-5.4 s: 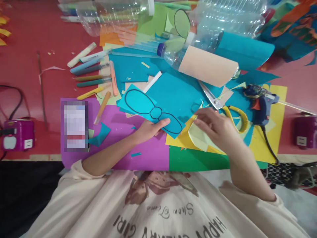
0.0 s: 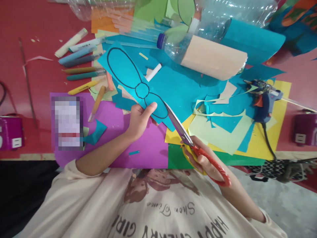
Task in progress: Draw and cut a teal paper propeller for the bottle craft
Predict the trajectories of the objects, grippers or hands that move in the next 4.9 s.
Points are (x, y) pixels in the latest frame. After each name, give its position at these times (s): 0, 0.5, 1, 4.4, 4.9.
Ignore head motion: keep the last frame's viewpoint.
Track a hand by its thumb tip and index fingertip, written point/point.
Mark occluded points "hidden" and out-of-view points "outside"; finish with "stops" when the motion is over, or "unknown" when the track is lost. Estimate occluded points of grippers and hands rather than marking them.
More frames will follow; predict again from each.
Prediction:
left hand: (157, 102)/(152, 120) (157, 102)/(147, 117) (158, 106)/(143, 118) unknown
right hand: (198, 157)/(182, 148) (200, 159)/(180, 145) (222, 162)/(181, 145) unknown

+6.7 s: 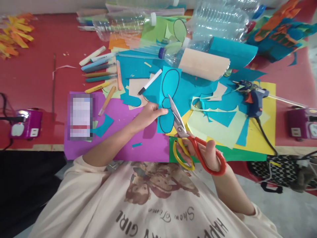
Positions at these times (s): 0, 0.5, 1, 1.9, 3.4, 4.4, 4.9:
teal paper with propeller outline: (167, 103) (164, 101) (163, 90) (162, 71) (160, 80) stops
scissors with red and yellow handles: (181, 130) (178, 125) (180, 86) (181, 91) (180, 94) stops
right hand: (214, 140)/(176, 144) (208, 132)/(179, 144) (198, 78)/(184, 100) (203, 80)/(183, 103) (203, 82)/(177, 105) (207, 82)/(188, 115) (200, 79)/(181, 111)

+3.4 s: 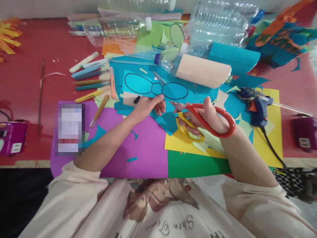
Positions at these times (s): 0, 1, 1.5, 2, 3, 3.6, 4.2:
scissors with red and yellow handles: (179, 105) (178, 107) (178, 107) (178, 106) (185, 104) (185, 104) (188, 105)
left hand: (164, 95)/(164, 108) (165, 97)/(164, 113) (166, 98)/(165, 113) (165, 97)/(164, 112) (159, 95)/(156, 108) (158, 94)/(156, 103) (154, 94)/(151, 98)
right hand: (205, 95)/(177, 116) (210, 95)/(189, 128) (201, 90)/(181, 123) (211, 93)/(196, 122) (208, 99)/(189, 116) (209, 99)/(191, 116) (210, 101)/(200, 119)

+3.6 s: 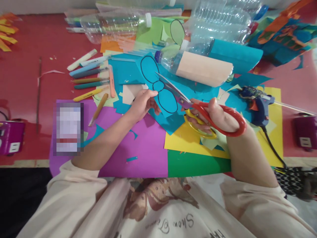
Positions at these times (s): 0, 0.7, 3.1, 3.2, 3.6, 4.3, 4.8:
teal paper with propeller outline: (158, 86) (158, 86) (156, 101) (158, 103) (160, 105) (171, 108) (171, 108)
scissors with red and yellow handles: (186, 103) (189, 104) hidden hidden hidden (188, 122) (188, 121)
left hand: (157, 93)/(155, 102) (154, 93)/(150, 97) (153, 95)/(149, 105) (155, 95)/(149, 107) (158, 99)/(153, 114) (165, 106)/(162, 122) (167, 107)/(163, 122)
right hand: (210, 98)/(191, 115) (211, 100)/(200, 118) unknown

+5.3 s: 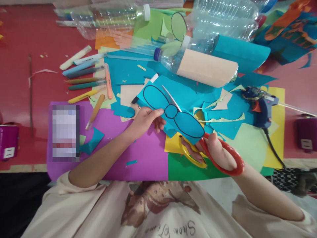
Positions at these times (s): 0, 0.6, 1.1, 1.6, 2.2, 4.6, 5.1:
teal paper with propeller outline: (171, 111) (171, 112) (171, 117) (169, 126) (169, 129) (164, 137) (162, 139)
scissors with red and yellow handles: (191, 127) (190, 128) (193, 131) (192, 139) (189, 137) hidden (188, 135)
left hand: (167, 111)/(162, 125) (169, 110)/(162, 125) (167, 111)/(160, 124) (163, 109)/(151, 114) (163, 111)/(155, 115) (166, 114)/(165, 119) unknown
right hand: (212, 132)/(185, 151) (208, 136)/(197, 149) (211, 143)/(194, 148) (223, 152)/(200, 162) (222, 146)/(193, 156) unknown

